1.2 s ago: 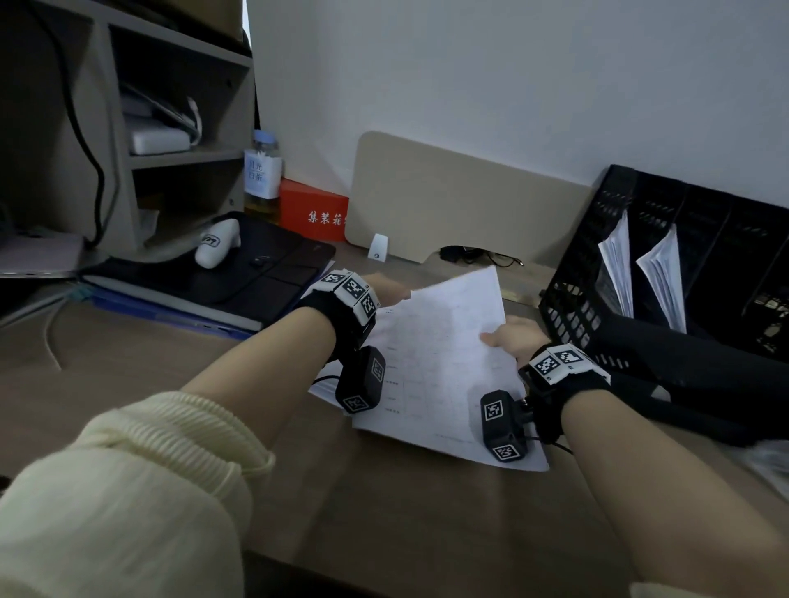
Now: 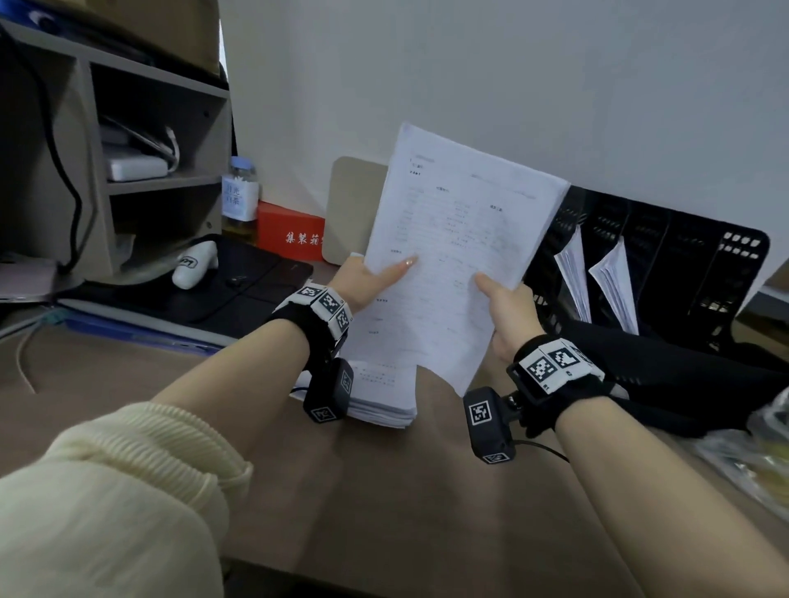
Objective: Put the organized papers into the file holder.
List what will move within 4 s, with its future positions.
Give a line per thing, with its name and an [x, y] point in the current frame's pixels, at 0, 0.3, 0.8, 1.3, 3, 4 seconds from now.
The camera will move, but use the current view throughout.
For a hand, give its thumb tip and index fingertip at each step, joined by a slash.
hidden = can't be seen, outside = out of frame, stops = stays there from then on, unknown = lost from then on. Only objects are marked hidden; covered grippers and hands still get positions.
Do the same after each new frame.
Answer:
stack of printed forms with tables: [450, 255] [465, 238] [609, 215] outside hidden [671, 296]
left hand: [411, 266]/[402, 259] [423, 240]/[415, 239] [551, 200]/[481, 159] outside/[768, 190] [679, 223]/[675, 242] [374, 306]/[362, 310]
right hand: [471, 275]/[476, 268] [488, 270]/[489, 264] [593, 263]/[589, 256] [774, 284]/[772, 261] [674, 273]/[685, 249] [424, 331]/[419, 334]

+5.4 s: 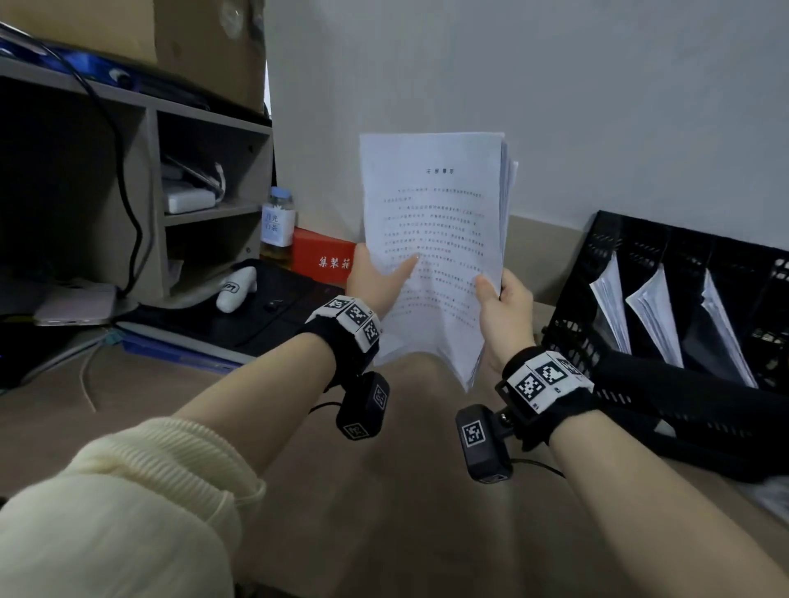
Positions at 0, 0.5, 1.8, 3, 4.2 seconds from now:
stack of printed text pages: [434, 253] [460, 292] outside outside outside
left hand: [414, 255]/[382, 251] [440, 305]/[422, 299] outside/[782, 276] outside outside
right hand: [477, 278]/[467, 267] [471, 324]/[472, 308] outside outside outside/[784, 327]

